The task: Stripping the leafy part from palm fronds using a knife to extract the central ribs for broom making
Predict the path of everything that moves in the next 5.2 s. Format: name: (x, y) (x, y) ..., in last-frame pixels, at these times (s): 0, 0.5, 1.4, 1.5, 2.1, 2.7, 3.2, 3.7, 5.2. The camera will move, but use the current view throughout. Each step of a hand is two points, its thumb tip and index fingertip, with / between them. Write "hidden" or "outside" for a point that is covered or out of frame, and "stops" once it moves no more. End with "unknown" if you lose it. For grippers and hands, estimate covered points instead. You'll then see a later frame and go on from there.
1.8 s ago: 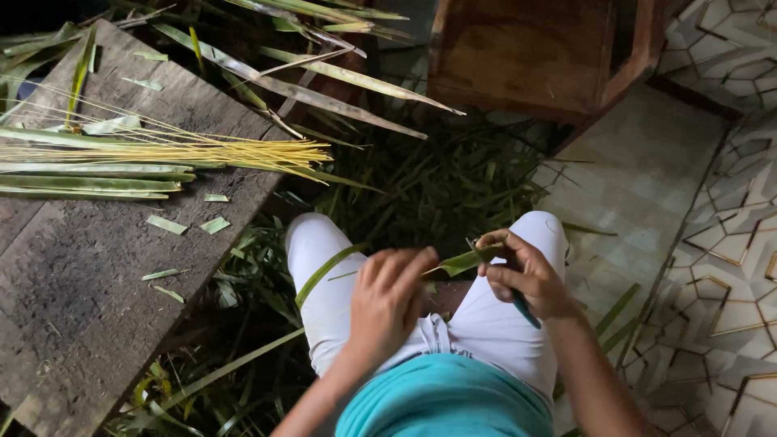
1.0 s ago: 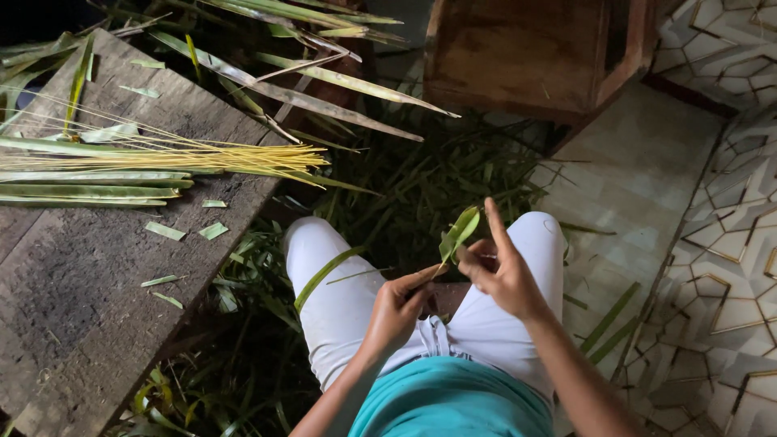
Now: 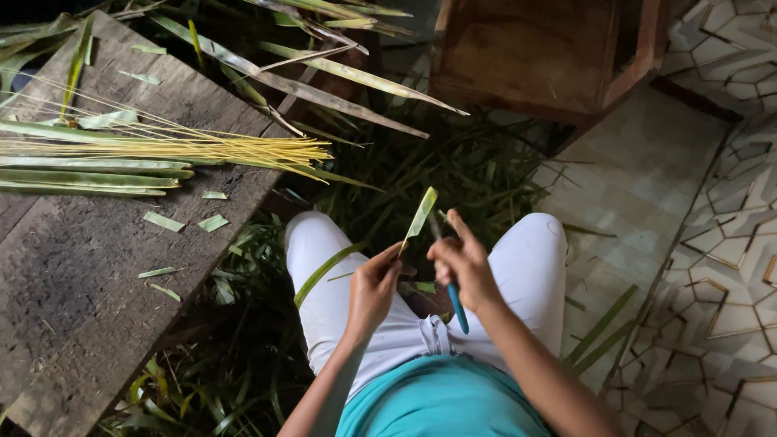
blue-handled knife: (448, 272) (452, 272) (445, 304) (443, 306) (487, 256) (467, 283) (454, 299) (463, 294) (457, 306)
palm leaflet with thin yellow rib: (399, 251) (413, 258) (405, 258) (411, 255) (405, 270) (418, 265) (410, 253) (419, 261) (416, 261)
left hand: (399, 268)/(404, 246) (411, 278)/(417, 256) (403, 275)/(408, 253) (406, 276)/(412, 254) (396, 293)/(405, 272) (409, 286)/(421, 261) (402, 275)/(412, 250) (410, 280)/(421, 260) (408, 279)/(418, 261)
right hand: (436, 243)/(452, 214) (433, 254)/(461, 201) (422, 279)/(422, 239) (424, 279)/(419, 246) (474, 221)/(470, 197) (450, 248)/(442, 224) (433, 270)/(430, 239) (445, 255)/(438, 234) (435, 276)/(426, 251)

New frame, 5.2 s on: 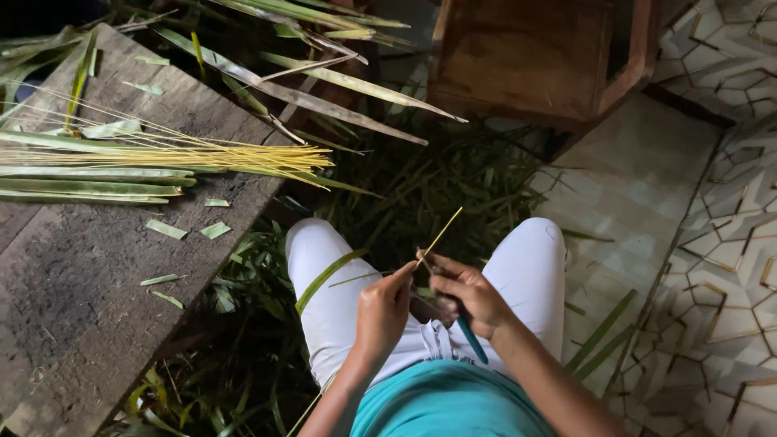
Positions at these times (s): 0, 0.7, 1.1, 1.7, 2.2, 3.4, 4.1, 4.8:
blue-handled knife: (456, 311) (447, 320) (477, 284) (457, 316) (460, 313) (462, 312) (460, 319) (450, 325)
right hand: (434, 280)/(425, 256) (425, 288)/(418, 256) (462, 248)/(453, 223) (434, 287)/(424, 260) (433, 281)/(424, 248) (444, 274)/(431, 247) (442, 280)/(433, 256) (432, 291)/(420, 260)

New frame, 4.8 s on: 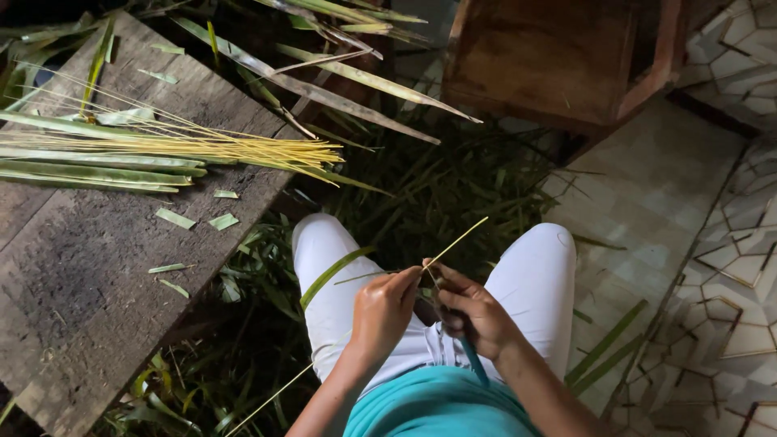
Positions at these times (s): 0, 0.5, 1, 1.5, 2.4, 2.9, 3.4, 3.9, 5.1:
blue-handled knife: (459, 328) (502, 287) (477, 307) (461, 326) (489, 290) (491, 292) (484, 291) (479, 296) (476, 326)
palm leaflet with thin yellow rib: (421, 269) (410, 275) (417, 274) (416, 271) (279, 173) (256, 151) hidden hidden hidden
long green palm leaflet: (85, 171) (85, 171) (85, 171) (85, 171) (85, 171) (85, 171) (85, 171) (42, 181) (244, 164)
left hand: (415, 282)/(422, 270) (404, 285)/(408, 275) (412, 284)/(417, 277) (412, 282)/(417, 272) (346, 189)/(344, 182) (292, 148)/(292, 139) (192, 175)/(177, 167) (196, 189)/(186, 194) (341, 302)/(339, 284)
right hand: (442, 293)/(432, 261) (499, 244)/(486, 221) (465, 266)/(457, 241) (443, 291)/(434, 256) (484, 255)/(473, 237) (483, 260)/(473, 242) (477, 260)/(466, 244) (472, 264)/(460, 247) (473, 295)/(454, 279)

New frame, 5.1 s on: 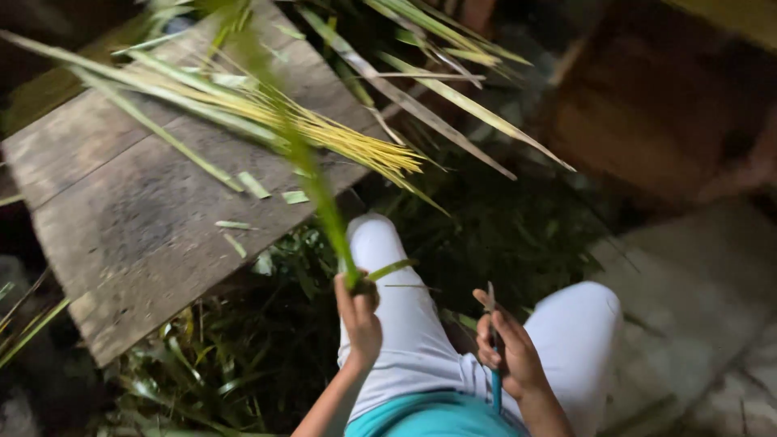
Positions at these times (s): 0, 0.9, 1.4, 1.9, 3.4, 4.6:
blue-handled knife: (494, 346) (485, 349) (481, 338) (483, 336) (498, 347) (492, 312)
long green palm leaflet: (294, 140) (632, 199) (577, 187) (580, 179) (555, 179) (550, 208)
left hand: (364, 294)/(366, 276) (471, 327)/(470, 323) (468, 324)/(472, 335) (467, 321)/(470, 325) (442, 323)/(443, 334) (475, 315)/(458, 260)
right hand: (498, 314)/(479, 294) (475, 345)/(469, 301) (486, 347)/(481, 314) (477, 331)/(478, 296) (485, 314)/(478, 290) (487, 281)/(495, 248)

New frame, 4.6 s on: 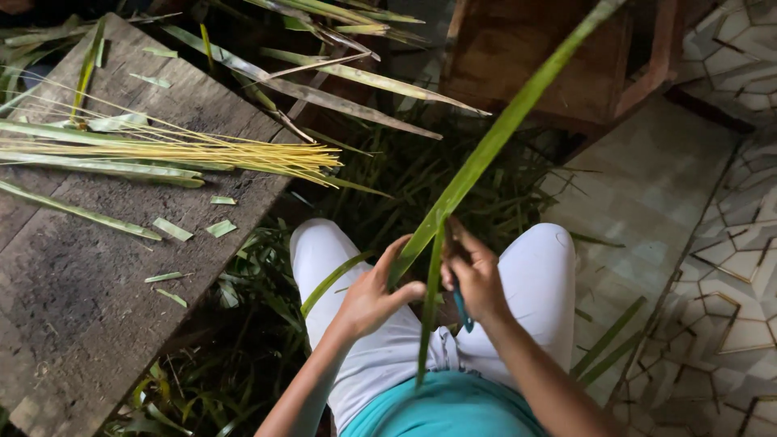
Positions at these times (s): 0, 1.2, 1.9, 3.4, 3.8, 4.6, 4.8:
blue-handled knife: (455, 282) (437, 306) (457, 291) (530, 238) (464, 283) (429, 311) (435, 308)
long green palm leaflet: (474, 168) (439, 216) (432, 248) (360, 257) (367, 227) (401, 260) (409, 271)
left hand: (429, 287)/(410, 238) (403, 288)/(408, 280) (410, 315)/(407, 264) (306, 304)/(323, 295) (365, 242)/(358, 223) (406, 266)/(400, 261) (407, 284)/(410, 277)
right hand: (445, 253)/(446, 219) (428, 278)/(427, 245) (453, 257)/(456, 241) (534, 206)/(543, 176) (455, 253)/(451, 226) (420, 291)/(416, 252) (430, 290)/(428, 258)

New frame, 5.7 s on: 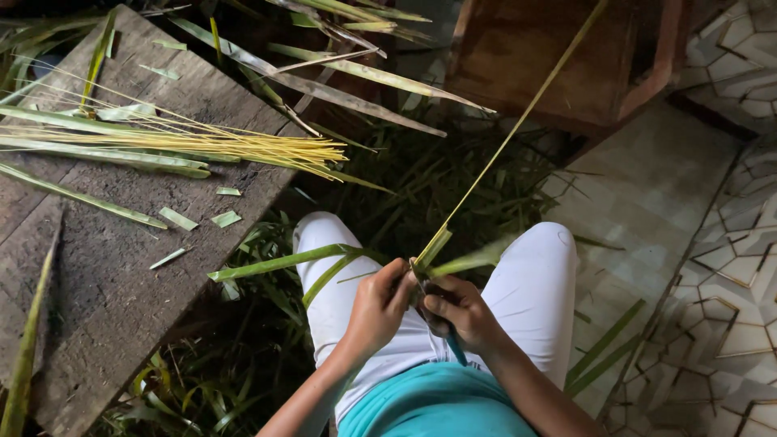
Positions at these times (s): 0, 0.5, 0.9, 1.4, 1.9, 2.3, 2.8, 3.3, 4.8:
blue-handled knife: (437, 313) (441, 315) (446, 319) (441, 319) (445, 315) (449, 309) (446, 302) (477, 260) (436, 306)
long green palm leaflet: (415, 265) (414, 270) (413, 278) (413, 265) (416, 272) (421, 270) (420, 267) (390, 278) (403, 254)
left hand: (416, 275)/(413, 291) (416, 280)/(418, 296) (418, 276)/(423, 291) (420, 277)/(419, 289) (419, 272)/(426, 274) (414, 270)/(417, 291) (423, 274)/(422, 274) (389, 296)/(385, 286) (398, 281)/(398, 268)
right hand: (428, 295)/(428, 299) (426, 300)/(416, 291) (431, 293)/(420, 293) (430, 303)/(421, 281) (435, 301)/(423, 279) (436, 287)/(427, 260) (432, 278)/(426, 256) (475, 231)/(472, 210) (419, 281)/(411, 249)

